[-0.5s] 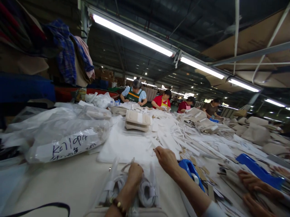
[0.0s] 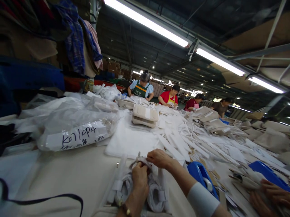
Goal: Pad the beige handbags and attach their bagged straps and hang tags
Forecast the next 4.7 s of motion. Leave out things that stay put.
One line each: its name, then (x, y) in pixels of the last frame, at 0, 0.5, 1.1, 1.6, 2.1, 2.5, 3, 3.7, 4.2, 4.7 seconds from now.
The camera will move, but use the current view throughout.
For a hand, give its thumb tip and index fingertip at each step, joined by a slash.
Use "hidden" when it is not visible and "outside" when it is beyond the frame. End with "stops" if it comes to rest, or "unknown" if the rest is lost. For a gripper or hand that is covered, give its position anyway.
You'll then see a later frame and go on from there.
beige handbag with bagged straps: (136, 213) (136, 213) (136, 213) (136, 213) (136, 213) (136, 213) (136, 213) (136, 213) (136, 213) outside
brown hang tag: hidden hidden hidden (152, 179) (149, 173) (148, 174) (148, 172) (148, 192) (141, 189) (140, 188)
right hand: (148, 159)/(149, 162) (154, 155)/(151, 157) (159, 166)/(154, 164) (150, 177)/(152, 174) (146, 173)/(150, 173) (146, 171)/(151, 173) (155, 165)/(154, 167) (148, 171)/(143, 172) (177, 214)/(174, 199) outside

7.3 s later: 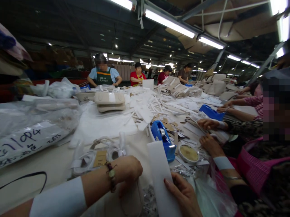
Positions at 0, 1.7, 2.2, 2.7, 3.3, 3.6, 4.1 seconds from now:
beige handbag with bagged straps: (118, 202) hidden (71, 211) outside (83, 205) (84, 204) (83, 202)
brown hang tag: (100, 159) (100, 159) (100, 159) (83, 166) (91, 156) stops
white foam strip: (161, 178) (123, 170) (122, 190) (122, 196) (135, 181) (132, 176) hidden
right hand: (166, 180)/(162, 179) (123, 184)/(127, 182) (131, 208)/(123, 199) outside/(116, 211) (130, 186)/(129, 190) (127, 184)/(129, 192) (127, 186)/(128, 195)

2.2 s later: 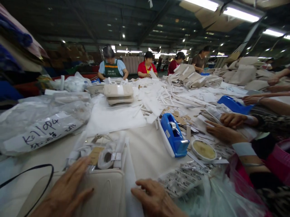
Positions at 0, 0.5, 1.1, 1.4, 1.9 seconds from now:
beige handbag with bagged straps: (86, 194) (81, 202) (97, 189) stops
brown hang tag: (95, 156) (95, 155) (101, 146) stops
white foam strip: (131, 181) (131, 186) (144, 174) (141, 168) hidden
left hand: (81, 187)/(89, 162) (51, 181)/(59, 168) (68, 174)/(70, 167) (70, 178)/(71, 165) (72, 177)/(73, 165)
right hand: (140, 199)/(132, 189) (134, 210)/(126, 200) (139, 178)/(138, 181) (136, 175)/(138, 183) (136, 177)/(137, 186)

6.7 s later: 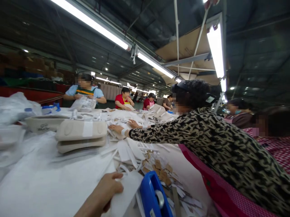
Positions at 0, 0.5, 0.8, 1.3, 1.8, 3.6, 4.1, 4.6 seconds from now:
white foam strip: (126, 193) outside outside hidden hidden hidden hidden outside

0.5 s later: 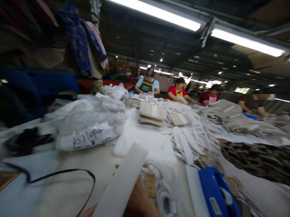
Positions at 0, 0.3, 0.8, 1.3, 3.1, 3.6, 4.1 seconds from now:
beige handbag with bagged straps: (136, 211) (136, 211) outside outside hidden hidden (114, 205)
white foam strip: (167, 168) (151, 169) (119, 170) (98, 174) hidden hidden (123, 174)

